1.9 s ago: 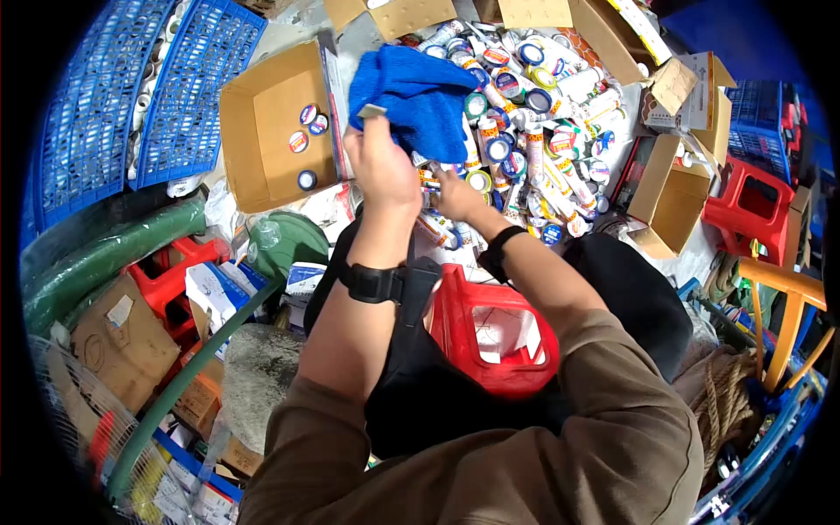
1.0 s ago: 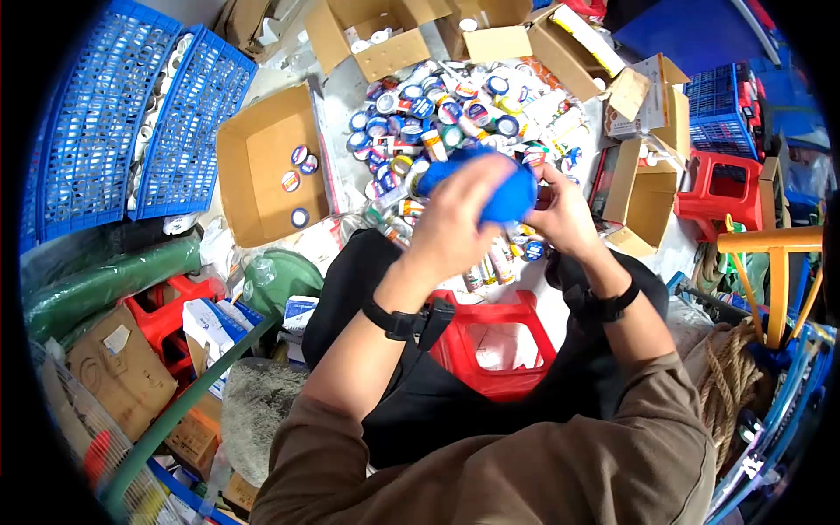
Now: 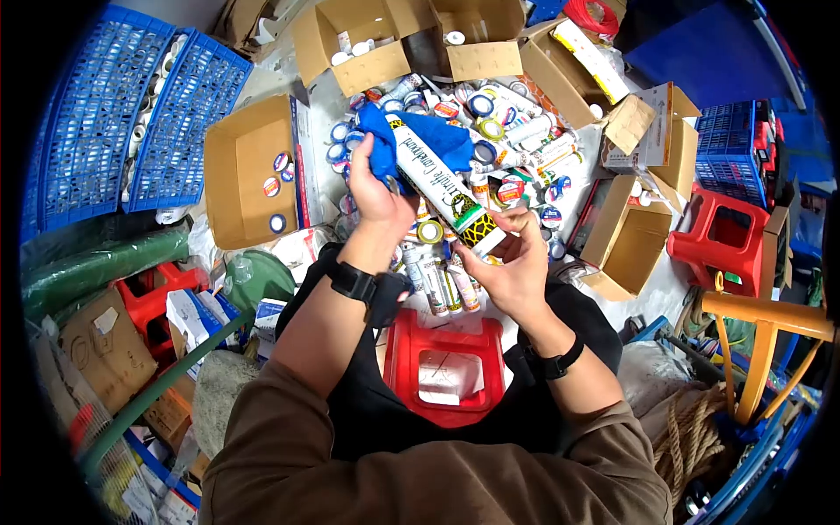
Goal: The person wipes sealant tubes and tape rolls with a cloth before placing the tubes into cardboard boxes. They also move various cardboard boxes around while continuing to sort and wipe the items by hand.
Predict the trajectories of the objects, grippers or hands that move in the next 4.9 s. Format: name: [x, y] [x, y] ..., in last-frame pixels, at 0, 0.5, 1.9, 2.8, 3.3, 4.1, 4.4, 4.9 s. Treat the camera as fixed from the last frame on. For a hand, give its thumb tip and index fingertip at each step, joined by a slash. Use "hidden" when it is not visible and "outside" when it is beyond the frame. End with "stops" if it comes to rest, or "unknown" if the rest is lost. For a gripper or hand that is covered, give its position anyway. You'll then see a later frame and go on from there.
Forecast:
blue cloth: [417, 139] [458, 171] [467, 236] [477, 246] [486, 245] [495, 215] [505, 216] [508, 223]
white sealant tube with yellow-black pattern: [440, 181] [440, 168] [544, 185] [538, 196] [542, 199] [620, 92] [610, 101] [599, 112]
left hand: [367, 129]/[400, 114] [420, 166]/[441, 148] [458, 203]/[486, 200] [494, 257]/[499, 226] [497, 253]/[514, 226] [502, 206]/[495, 200] [512, 211]/[506, 206] [509, 221]/[508, 213]
right hand: [456, 246]/[491, 216] [476, 230]/[454, 229] [607, 148]/[574, 135] [596, 147]/[559, 135] [580, 150]/[556, 143] [628, 95]/[646, 88] [617, 108]/[621, 93] [608, 110]/[605, 97]

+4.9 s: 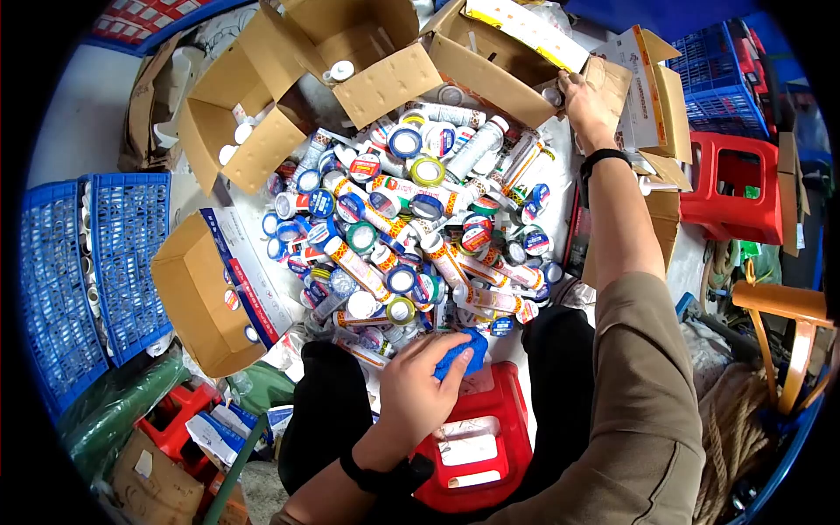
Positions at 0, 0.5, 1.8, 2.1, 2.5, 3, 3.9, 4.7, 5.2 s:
blue cloth: [465, 352] [471, 346] [472, 341] [458, 336] [453, 322] [456, 309] [448, 305] [436, 295] [432, 294]
white sealant tube with yellow-black pattern: [547, 88] [547, 88] [547, 88] [547, 88] hidden hidden [478, 75] [479, 81] [486, 82]
left hand: [465, 350]/[462, 336] [474, 345]/[470, 329] [475, 342]/[472, 325] [460, 341]/[457, 324] [456, 329]/[453, 311] [460, 314]/[456, 297] [452, 316]/[449, 297] [443, 308]/[439, 290] [435, 313]/[433, 289]
right hand: [569, 89]/[560, 73] [564, 95]/[560, 77] [558, 79]/[573, 58] [581, 64]/[578, 44] [581, 29]/[590, 13] [559, 54]/[561, 27] [514, 97]/[486, 78] [512, 104]/[503, 83] [501, 97]/[496, 82]

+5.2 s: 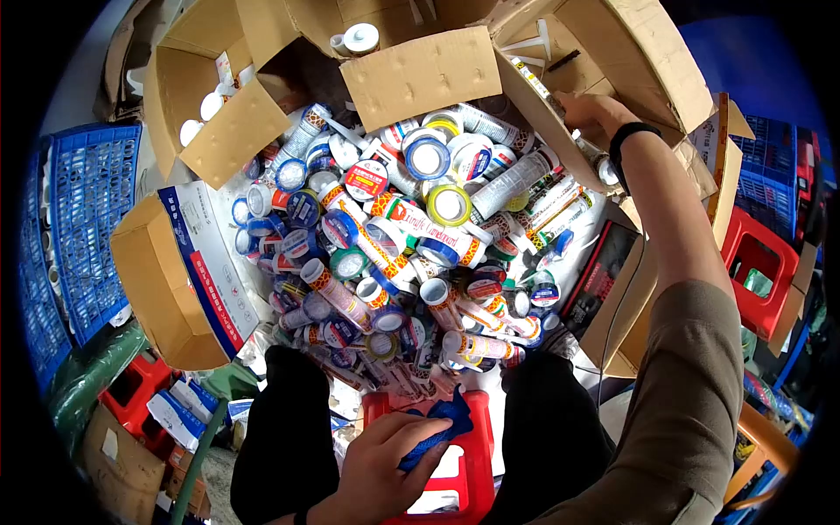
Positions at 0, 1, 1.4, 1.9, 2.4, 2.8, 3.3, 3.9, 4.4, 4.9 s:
blue cloth: [441, 425] [450, 431] [451, 431] [452, 435] [451, 472] [440, 501] outside outside outside outside
white sealant tube with yellow-black pattern: [541, 91] [616, 68] [654, 83] [632, 126] [649, 132] stops
orange and black sealant tube with nozzle: [512, 182] [512, 182] [512, 182] [512, 182] [512, 182] [509, 194] [704, 468] outside outside outside
left hand: [441, 447]/[444, 422] [454, 446]/[453, 423] [456, 447]/[453, 426] [453, 451]/[455, 428] [455, 484]/[455, 462] [443, 509]/[443, 491] outside unknown
right hand: [557, 119]/[553, 96] [617, 87]/[616, 63] [649, 75]/[657, 67] [631, 116]/[623, 109] [599, 135]/[589, 102] [529, 192]/[525, 178] [676, 500]/[719, 462] outside outside/[396, 515] outside

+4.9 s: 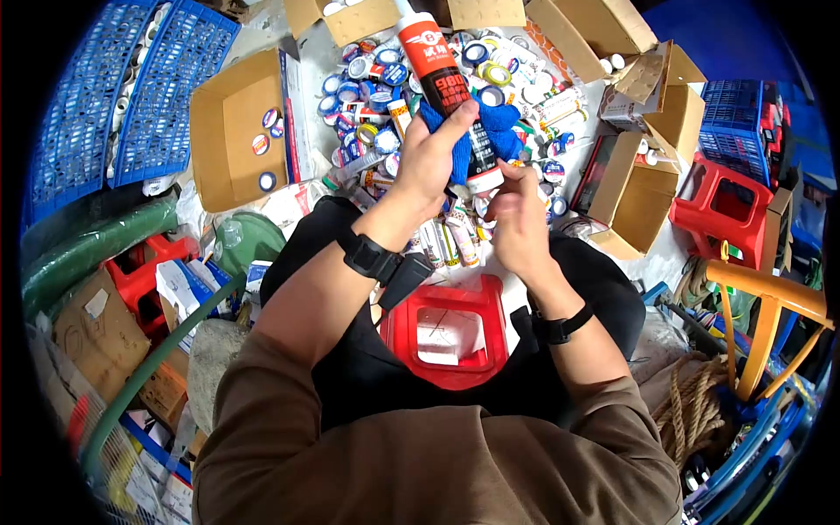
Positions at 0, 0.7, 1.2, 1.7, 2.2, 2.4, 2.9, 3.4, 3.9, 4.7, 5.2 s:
blue cloth: [475, 138] [505, 216] [512, 215] [517, 184] [483, 179] [478, 195] [475, 154] [410, 118] [467, 154] [498, 168] [497, 160]
orange and black sealant tube with nozzle: [449, 98] [546, 191] [572, 194] [562, 172] [496, 223] [495, 208] [487, 226] [557, 218] [686, 203] [657, 166] [658, 169]
left hand: [473, 100]/[476, 102] [504, 149]/[541, 179] [500, 151]/[549, 179] [529, 213]/[536, 161] [462, 124]/[505, 135] [460, 135]/[495, 139] [461, 115]/[473, 115] [369, 68]/[425, 67] [450, 102]/[463, 97] [490, 128]/[496, 131] [490, 127]/[491, 127]
right hand: [486, 188]/[499, 166] [601, 153]/[556, 131] [628, 170]/[598, 139] [573, 159]/[577, 154] [492, 205]/[504, 171] [497, 206]/[510, 171] [481, 235]/[491, 193] [561, 221]/[584, 196] [703, 194]/[710, 189] [664, 166]/[667, 171] [556, 113]/[566, 120]

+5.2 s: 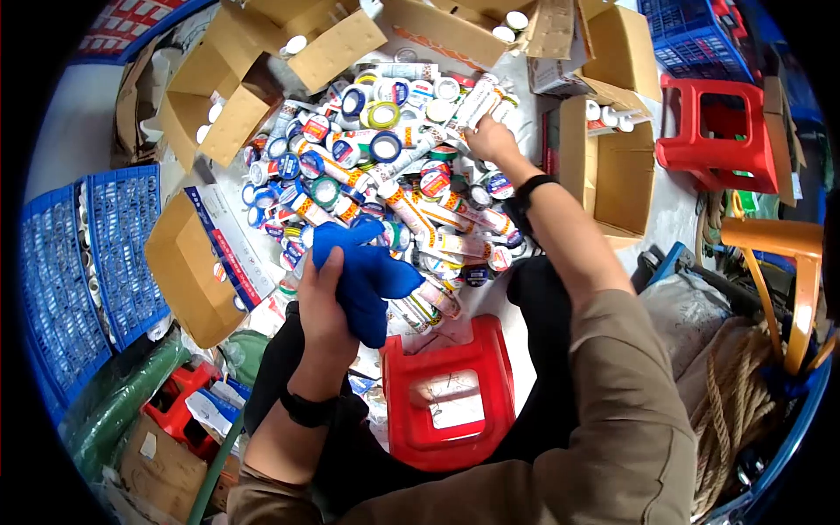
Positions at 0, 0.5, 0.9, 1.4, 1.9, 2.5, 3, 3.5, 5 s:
blue cloth: [364, 276] [340, 289] [336, 311] outside hidden hidden hidden outside outside
white sealant tube with brown giraffe pattern: [474, 108] [478, 108] [549, 102] [383, 477] outside hidden outside outside outside
left hand: [332, 247]/[346, 232] [317, 263]/[327, 245] [292, 281]/[322, 249] unknown
right hand: [465, 126]/[485, 124] [456, 122]/[471, 134] [554, 84]/[576, 110] outside outside unknown

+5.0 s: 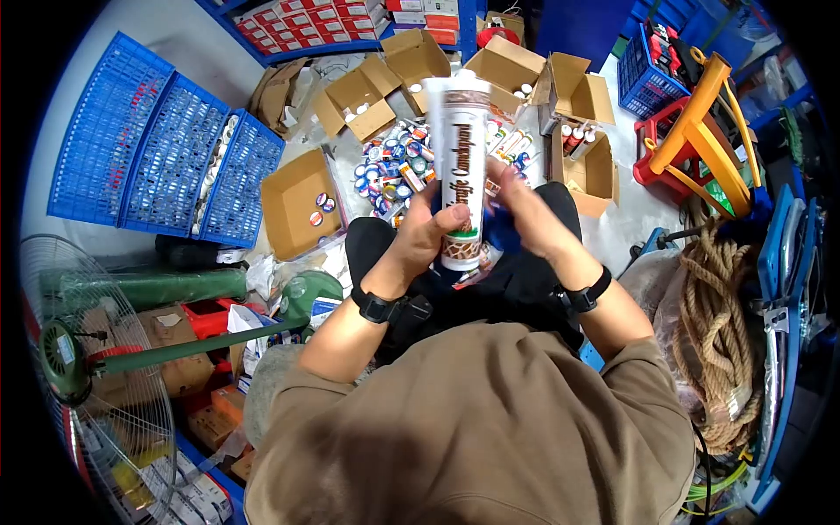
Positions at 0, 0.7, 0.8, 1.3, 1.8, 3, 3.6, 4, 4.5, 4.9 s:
blue cloth: [496, 226] [454, 215] [452, 207] [465, 180] [453, 196] [469, 165] [477, 167] [473, 167] [445, 159] [417, 198]
white sealant tube with brown giraffe pattern: [461, 171] [415, 159] [419, 158] [452, 188] [428, 142] [456, 147] [463, 149] [461, 146] [424, 132] hidden
white and orange giraffe-print cardboard box: [575, 94] [575, 94] [575, 94] [575, 94] [575, 94] [571, 87] [576, 85] [601, 60] [521, 28] [458, 32]
left hand: [466, 209]/[475, 179] [422, 175]/[465, 158] [411, 170]/[461, 160] [435, 178]/[461, 164] [439, 146]/[448, 141] [468, 156]/[469, 156] [474, 157]/[472, 157] [472, 156]/[470, 149] [442, 150]/[435, 134] [430, 174]/[438, 165]
right hand: [498, 168]/[467, 155] [446, 219]/[460, 171] [447, 206]/[465, 156] [467, 167]/[481, 112] [455, 208]/[444, 166] [556, 97]/[560, 103] [584, 89]/[588, 91] [625, 74]/[630, 75] [603, 17]/[601, 25] outside/[558, 6]

